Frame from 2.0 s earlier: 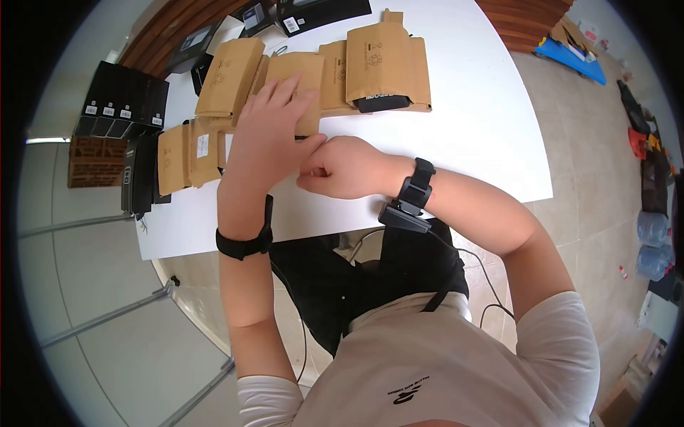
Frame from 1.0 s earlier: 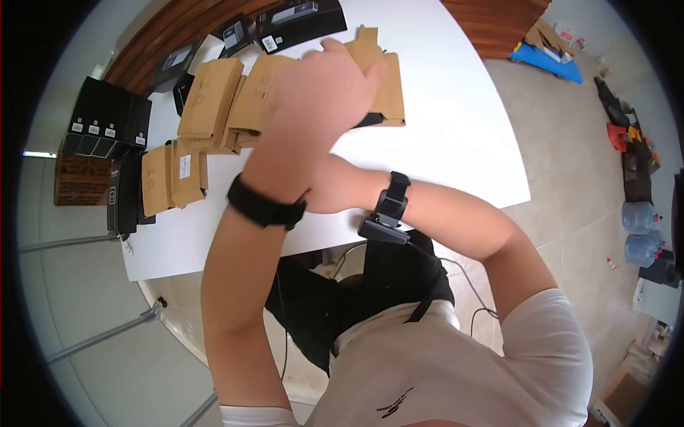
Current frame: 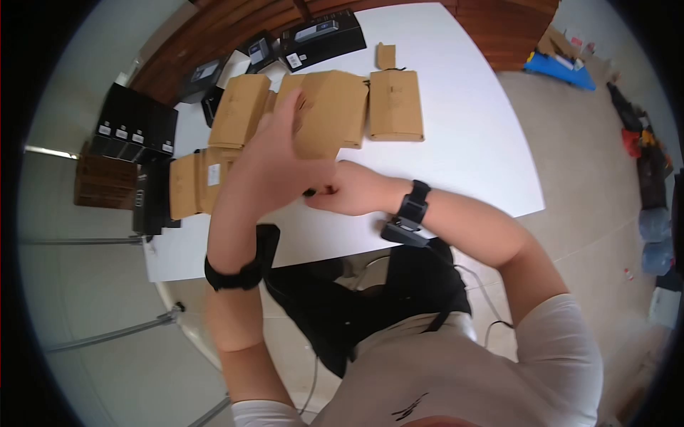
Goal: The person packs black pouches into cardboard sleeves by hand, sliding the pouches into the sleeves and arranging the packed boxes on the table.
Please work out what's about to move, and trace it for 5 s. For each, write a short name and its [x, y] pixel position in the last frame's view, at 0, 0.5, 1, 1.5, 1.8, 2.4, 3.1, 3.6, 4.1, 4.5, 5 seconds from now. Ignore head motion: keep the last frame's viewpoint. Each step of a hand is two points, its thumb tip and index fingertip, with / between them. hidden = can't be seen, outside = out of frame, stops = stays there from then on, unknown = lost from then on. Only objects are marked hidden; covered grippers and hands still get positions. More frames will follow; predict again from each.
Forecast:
brown cardboard sleeve: [324, 120] [267, 227] [287, 222] [280, 217] [261, 218] [264, 222] [265, 223] [241, 225] [270, 221] [270, 218] [277, 218]
black drawstring pouch: [316, 179] [286, 200] [312, 195] [304, 189] [294, 190] [308, 197] [307, 191] [286, 170] [309, 186] [302, 187] [304, 193]
left hand: [327, 161]/[301, 96] [266, 264]/[254, 203] [282, 256]/[276, 197] [279, 249]/[250, 203] [248, 247]/[227, 207] [254, 254]/[240, 212] [253, 257]/[241, 212] [227, 260]/[223, 215] [261, 252]/[244, 212] [265, 254]/[248, 211] [267, 254]/[251, 211]
right hand: [313, 203]/[321, 203] [313, 189]/[297, 186] [312, 210]/[299, 195] [310, 188]/[308, 182] [307, 189]/[300, 163] [305, 221]/[294, 193] [301, 214]/[291, 182] [316, 155]/[307, 141] [303, 203]/[295, 175] [306, 202]/[289, 171] [309, 200]/[297, 190]

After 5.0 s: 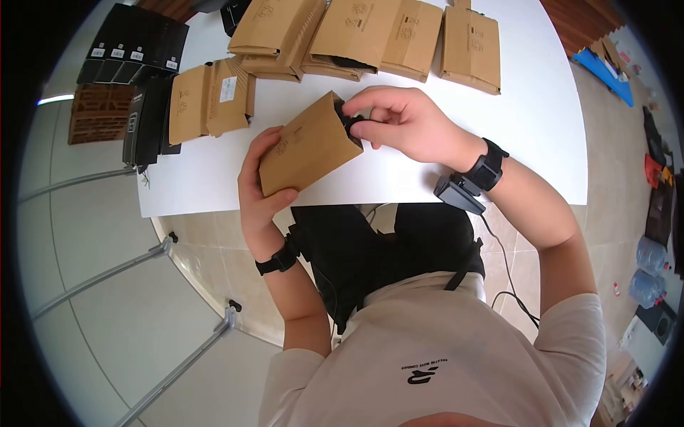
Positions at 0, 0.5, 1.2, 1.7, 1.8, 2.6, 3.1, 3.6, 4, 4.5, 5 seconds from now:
brown cardboard sleeve: [309, 146] [288, 146] [385, 56] [439, 20] [434, 22] stops
brown cardboard sleeve: [354, 29] [354, 29] [354, 29] [354, 29] [354, 29] [313, 84] [314, 135] [325, 138] [317, 132] [309, 132] [236, 165]
black drawstring pouch: [349, 121] [319, 114] [393, 132] [429, 52] [423, 56] [430, 62] stops
left hand: [294, 192]/[277, 135] [292, 184]/[270, 137] [434, 143]/[368, 72] [373, 52]/[322, 10] [380, 56]/[324, 15] [327, 137]/[270, 86] [314, 183]/[281, 128] [299, 178]/[258, 123] [242, 156]/[236, 117] [314, 173]/[193, 130] [197, 214]/[173, 165]
right hand: [362, 131]/[347, 115] [364, 120]/[347, 93] [419, 46]/[406, 27] outside [459, 9]/outside [471, 2]/outside [376, 112]/[364, 100] [372, 139]/[347, 112] [364, 128]/[341, 101] [377, 101]/[345, 86] [381, 89]/[351, 76]

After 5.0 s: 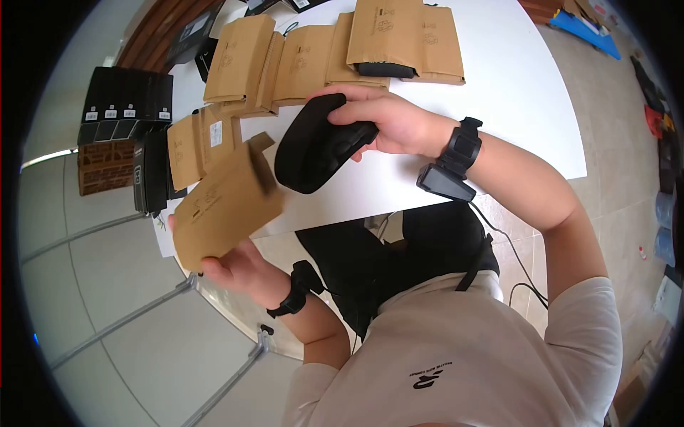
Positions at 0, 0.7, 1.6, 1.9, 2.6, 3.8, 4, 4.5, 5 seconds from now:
brown cardboard sleeve: [227, 207] [253, 194] [262, 184] [282, 183] [266, 180] [275, 182] [279, 178] [272, 179] [306, 150]
black padded pouch: [318, 141] [313, 129] [306, 145] [321, 146] [294, 146] [308, 147] [311, 145] hidden hidden
left hand: [200, 253]/[175, 214] [226, 236]/[213, 196] [244, 229]/[227, 187] [267, 223]/[240, 181] [250, 227]/[229, 184] [254, 219]/[250, 171] [262, 215]/[249, 172] [273, 211]/[239, 194] [313, 203]/[272, 172]
right hand: [336, 114]/[310, 106] [333, 108]/[316, 98] [330, 165]/[306, 121] [329, 167]/[313, 137] [333, 171]/[306, 149] [325, 159]/[325, 150] [326, 151]/[315, 149] [336, 137]/[330, 132] [327, 132]/[317, 89]

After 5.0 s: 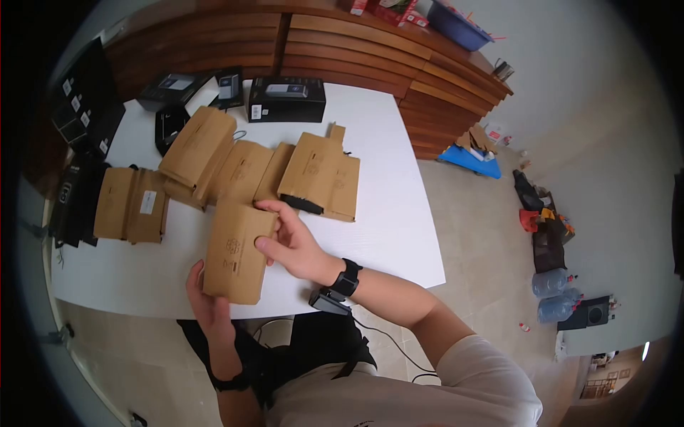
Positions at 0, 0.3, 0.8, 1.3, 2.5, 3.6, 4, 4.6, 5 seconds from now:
brown cardboard sleeve: [238, 252] [232, 250] [229, 212] [254, 170] [262, 166] stops
brown cardboard sleeve: [198, 145] [198, 145] [198, 145] [198, 145] [202, 145] [206, 281] [206, 276] [208, 285] [194, 281]
black drawstring pouch: hidden hidden hidden hidden hidden [237, 258] [241, 258] [252, 272] [240, 264]
left hand: [233, 296]/[200, 261] [223, 284]/[217, 255] [216, 244]/[207, 226] [245, 195]/[232, 182] [209, 178]/[181, 166] [212, 327]/[184, 268] [205, 316]/[166, 260] [200, 319]/[171, 261] [181, 319]/[160, 263]
right hand: [259, 243]/[257, 206] [255, 246]/[254, 202] [255, 305]/[250, 292] [256, 308]/[251, 295] [258, 305]/[252, 292] [257, 271]/[239, 238] [253, 276]/[236, 247] [256, 290]/[242, 270] [255, 282]/[241, 253]

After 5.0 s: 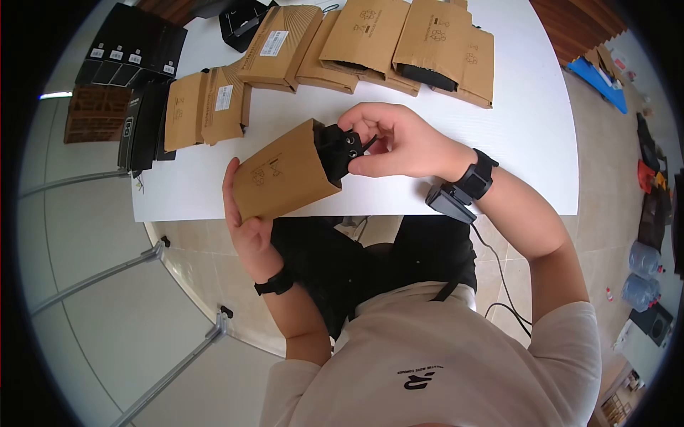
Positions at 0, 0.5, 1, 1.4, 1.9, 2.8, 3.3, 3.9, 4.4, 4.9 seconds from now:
brown cardboard sleeve: [284, 173] [290, 170] [291, 175] [262, 170] [266, 168] [283, 170] [274, 158] [309, 165] [303, 161] [252, 156]
black drawstring pouch: [338, 149] [347, 146] [352, 151] [343, 129] [344, 117] [347, 136] [316, 128] [348, 138] [345, 128] [266, 118]
left hand: [255, 223]/[238, 159] [259, 215]/[242, 157] [262, 221]/[239, 161] [236, 220]/[222, 166] [236, 220]/[225, 164] [253, 220]/[232, 164] [252, 210]/[232, 156] [291, 211]/[262, 152] [287, 208]/[254, 156] [236, 205]/[219, 162]
right hand: [357, 173]/[340, 136] [346, 167]/[330, 126] [348, 150]/[332, 129] [378, 105]/[355, 93] [390, 94]/[364, 85] [356, 118]/[349, 111] [358, 127]/[342, 114] [359, 155]/[353, 163] [353, 135]/[345, 129] [352, 151]/[341, 150]

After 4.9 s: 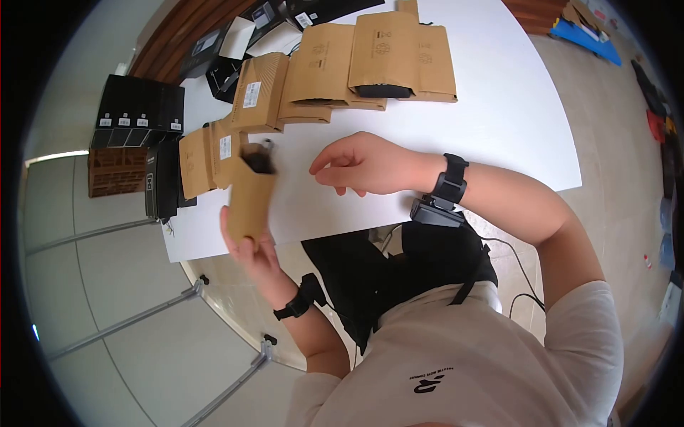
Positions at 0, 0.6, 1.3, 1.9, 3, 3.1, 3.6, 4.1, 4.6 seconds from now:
brown cardboard sleeve: [321, 64] [321, 64] [321, 64] [328, 59] [307, 181] [307, 179] [302, 183] [296, 189] [298, 199]
brown cardboard sleeve: [251, 195] [240, 86] [244, 82] stops
left hand: [244, 237]/[228, 204] [244, 115]/[212, 107] [256, 109]/[203, 100] [346, 98]/[305, 56] [308, 222]/[280, 171] [310, 219]/[279, 169] [305, 224]/[274, 174] [279, 244]/[265, 166] [279, 264]/[274, 176]
right hand: [324, 177]/[319, 177] [328, 180]/[325, 182] [326, 177]/[327, 180] [329, 176]/[330, 180] [326, 148]/[318, 146] [327, 140]/[322, 137] [330, 137]/[319, 135] [326, 150]/[308, 156] [329, 141]/[311, 158]

